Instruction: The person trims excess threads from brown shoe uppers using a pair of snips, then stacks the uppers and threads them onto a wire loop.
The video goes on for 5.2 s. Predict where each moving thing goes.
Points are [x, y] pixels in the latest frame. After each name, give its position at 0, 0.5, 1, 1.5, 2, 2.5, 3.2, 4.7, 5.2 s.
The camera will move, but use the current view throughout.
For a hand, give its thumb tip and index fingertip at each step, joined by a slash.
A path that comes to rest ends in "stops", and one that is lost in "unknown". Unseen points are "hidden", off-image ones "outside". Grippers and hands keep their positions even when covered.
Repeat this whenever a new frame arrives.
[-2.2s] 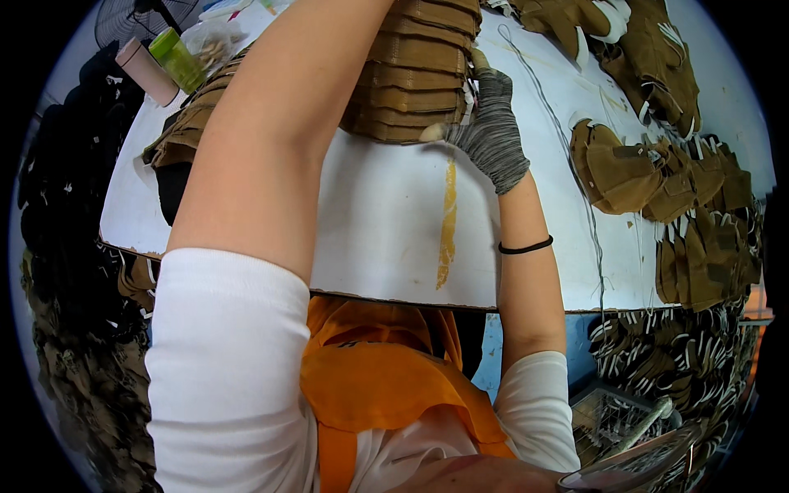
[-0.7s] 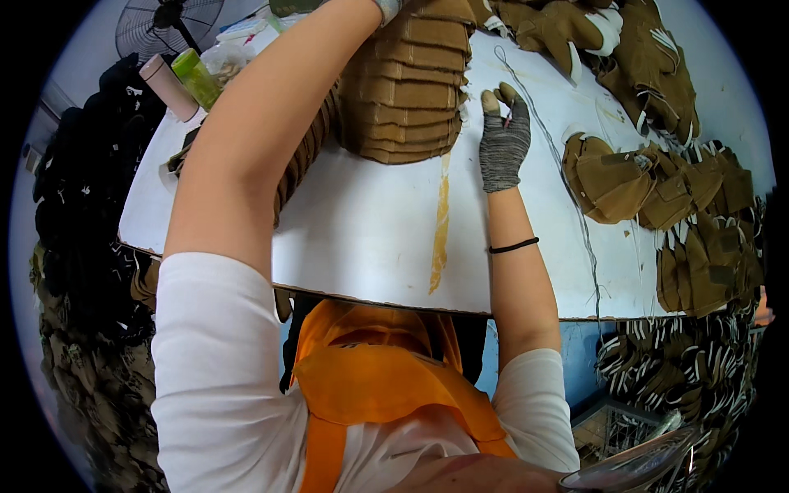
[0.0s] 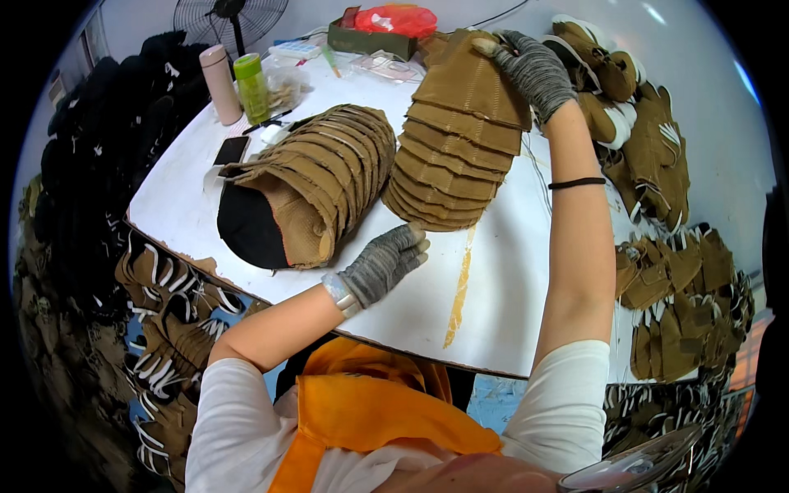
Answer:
stack of brown shoe uppers: [459, 136] [514, 174] [535, 265] [534, 255] [515, 257] [521, 251] [517, 248] [527, 251] [574, 248]
left hand: [415, 234]/[422, 233] [428, 204]/[425, 195] [467, 277]/[483, 254] [462, 244]/[473, 252] [468, 246]/[455, 196] [490, 246]/[478, 173] [512, 264]/[520, 200] [470, 236]/[471, 223] [438, 230]/[494, 239]
right hand: [480, 46]/[506, 30] [625, 177]/[630, 168] [582, 356]/[592, 346] [587, 328]/[592, 316] [579, 336]/[588, 328] [576, 335]/[581, 327] [570, 337]/[575, 335] [591, 340]/[590, 330] [693, 194]/[658, 174]

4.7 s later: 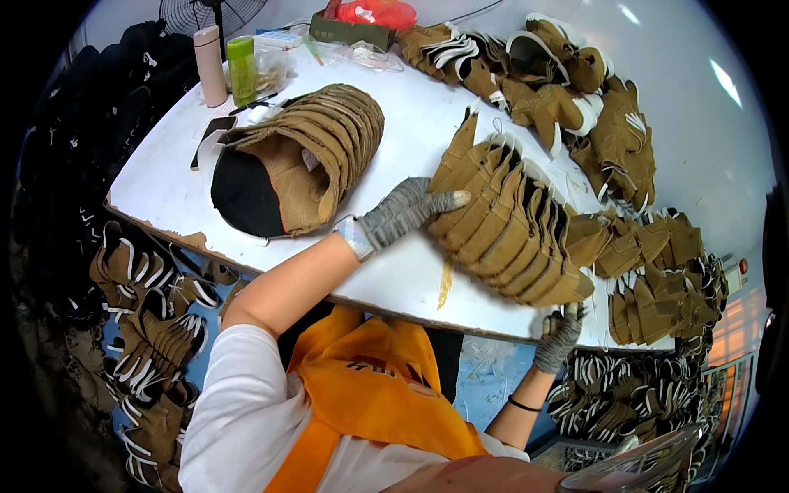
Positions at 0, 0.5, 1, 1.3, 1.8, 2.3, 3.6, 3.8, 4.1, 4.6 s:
stack of brown shoe uppers: [508, 224] [554, 215] [442, 187] [456, 190] [445, 192] stops
red thread snips: hidden hidden hidden [530, 194] [518, 201] [513, 206] stops
long twisted wire with loop: [498, 126] [498, 126] [498, 126] [498, 126] [498, 126] [586, 232] [543, 185] [538, 169] [524, 162] [595, 322]
left hand: [465, 199]/[461, 192] [448, 182]/[493, 194] [362, 179]/[427, 178] [371, 186]/[419, 188] [405, 287]/[411, 279] [416, 300]/[416, 293] [282, 288]/[284, 295] [292, 275]/[295, 282] [292, 277]/[294, 284] [240, 314]/[245, 316]
right hand: [573, 304]/[571, 296] [658, 164]/[627, 149] [491, 151]/[485, 149] [532, 191]/[532, 190] [510, 221]/[515, 210] [556, 314]/[561, 317] [545, 302]/[551, 310] [544, 301]/[550, 311] [544, 294]/[551, 305] [563, 364]/[550, 368]

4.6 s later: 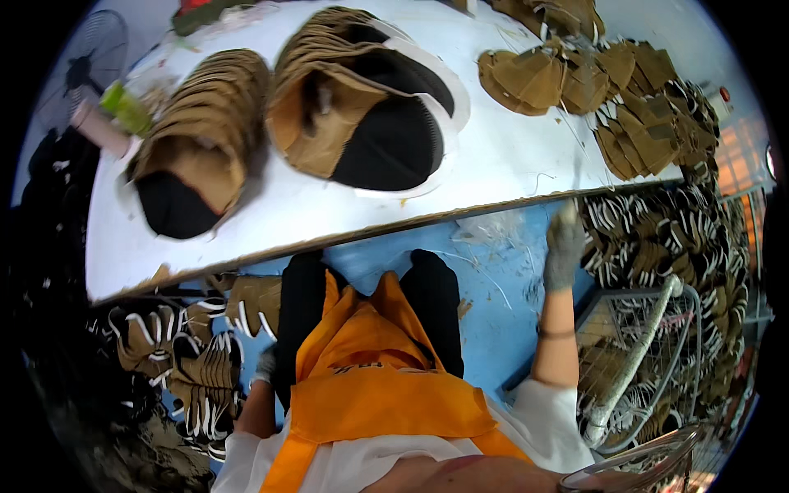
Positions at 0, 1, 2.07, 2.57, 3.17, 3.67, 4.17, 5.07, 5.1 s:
stack of brown shoe uppers: [357, 99] [347, 104] [368, 103] [347, 119] [355, 99] stops
long twisted wire with loop: [577, 154] [384, 231] [317, 34] [306, 45] stops
white string: hidden hidden hidden [561, 110] [483, 48] outside outside outside outside
left hand: [247, 317]/[252, 315] [374, 44]/[373, 27] [374, 47]/[358, 30] [355, 62]/[349, 33] [392, 29]/[385, 9] outside outside [181, 19]/[189, 17] [175, 21]/[182, 19]
right hand: [565, 214]/[555, 222] [454, 341]/[459, 349] [354, 245]/[363, 225] [568, 156]/[579, 150] [525, 90]/[520, 90] [360, 181]/[370, 185] [592, 94]/[574, 67] [662, 89]/[660, 67] [668, 94]/[665, 72]

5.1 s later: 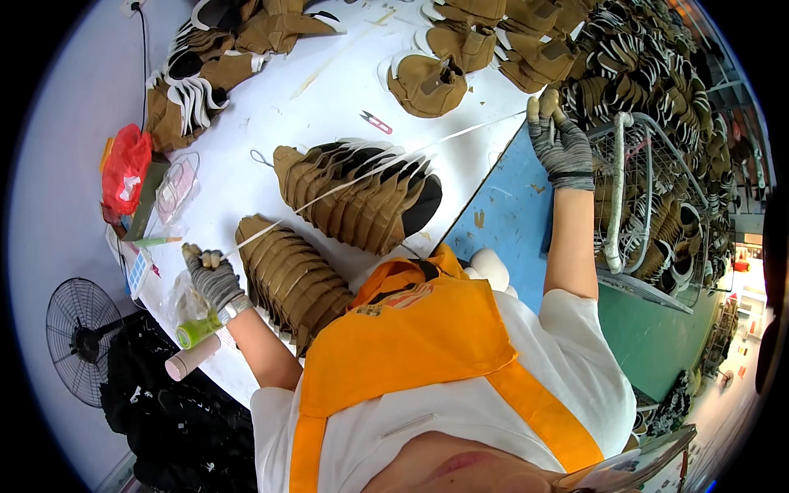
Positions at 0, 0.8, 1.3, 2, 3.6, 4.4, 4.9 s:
stack of brown shoe uppers: [355, 194] [355, 194] [355, 194] [355, 194] [355, 194] [350, 185] [345, 181]
long twisted wire with loop: [260, 158] [263, 161] [272, 154] [281, 155] [268, 160] [445, 241] [501, 267]
white string: [370, 173] [292, 266] [339, 194] [334, 204] [232, 135] [268, 114] [243, 142]
left hand: [184, 252]/[189, 246] [76, 255]/[74, 251] [246, 175]/[243, 181] [260, 164]/[252, 153] [109, 190]/[109, 169] [381, 226]/[372, 179] [380, 224]/[367, 175]
right hand: [556, 111]/[552, 94] [425, 250]/[422, 240] [440, 257]/[438, 256] [440, 261]/[438, 259] [431, 254]/[430, 253] [481, 252]/[473, 258] [519, 273]/[529, 286]

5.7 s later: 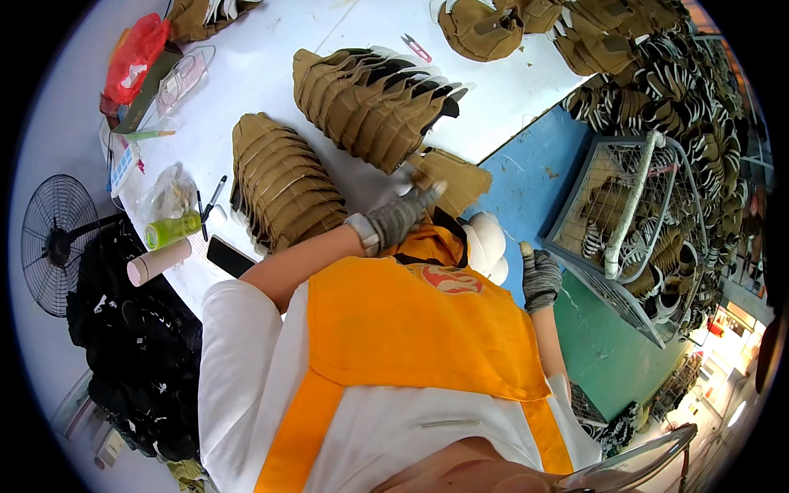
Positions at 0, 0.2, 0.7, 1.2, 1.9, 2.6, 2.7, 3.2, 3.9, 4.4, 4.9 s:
stack of brown shoe uppers: [284, 185] [284, 185] [284, 185] [284, 185] [284, 185] [284, 185] [284, 185] [284, 185] [289, 191] [311, 180] [298, 183]
long twisted wire with loop: hidden hidden hidden hidden hidden hidden hidden [459, 195] [440, 219] [425, 239] [388, 215]
white string: hidden hidden hidden hidden [320, 20] outside outside [432, 169] [432, 198] [373, 204] [262, 54]
single brown shoe upper: [450, 181] [460, 170] [446, 153] [436, 157] hidden hidden hidden hidden hidden hidden hidden
left hand: [438, 190]/[442, 198] [439, 162]/[443, 172] [405, 146]/[419, 150] [316, 63]/[298, 56] [333, 68]/[316, 68] [423, 145]/[423, 97] [425, 147]/[425, 99] [430, 141]/[423, 95] [248, 209]/[222, 199] [275, 197]/[254, 193] [316, 181]/[286, 152]
right hand: [523, 247]/[531, 266] [522, 247]/[531, 263] [446, 208]/[449, 191] [418, 194]/[414, 181] [386, 155]/[377, 150] [412, 180]/[410, 174] [419, 179]/[418, 175] [479, 226]/[479, 227] [522, 283]/[519, 287] [478, 265]/[477, 273] [417, 243]/[407, 236]

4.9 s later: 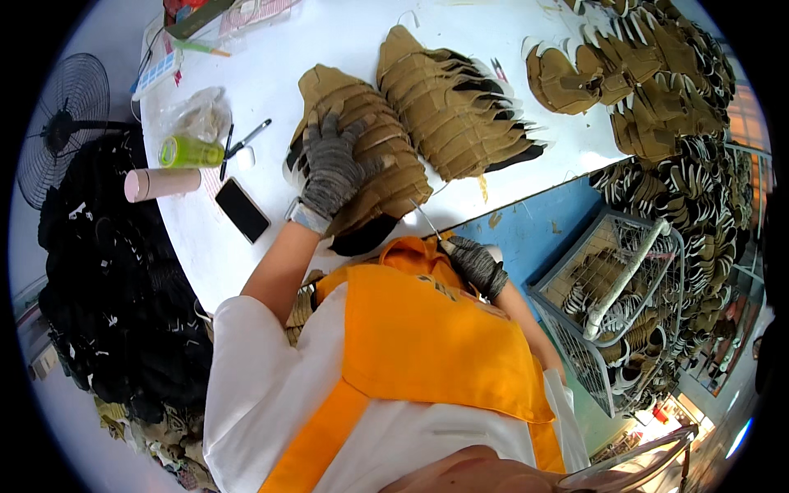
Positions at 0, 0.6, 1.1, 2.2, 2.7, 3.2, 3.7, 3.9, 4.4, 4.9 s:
stack of brown shoe uppers: [360, 154] [365, 154] [362, 130] stops
long twisted wire with loop: [428, 219] [413, 214] hidden [440, 244] [431, 235] [432, 236] [426, 229] [425, 238] hidden hidden
white string: [411, 15] [411, 15] [396, 17] [392, 33] [406, 35] [404, 75] [407, 33] [418, 28] [422, 67] hidden
left hand: [379, 160]/[360, 118] [370, 50]/[360, 48] [386, 24]/[389, 21] [385, 31]/[385, 40] [393, 38]/[394, 37] [416, 48]/[409, 50] [393, 39]/[396, 38] [421, 19]/[421, 25] [446, 35]/[445, 34] [354, 46]/[361, 44]
right hand: [447, 256]/[439, 246] [420, 225]/[409, 226] [473, 326]/[467, 326] [462, 279]/[457, 279] [454, 279]/[449, 278] [454, 271]/[448, 278] [457, 262]/[451, 264] [461, 276]/[455, 274] [456, 282]/[451, 280] [484, 294]/[478, 290]

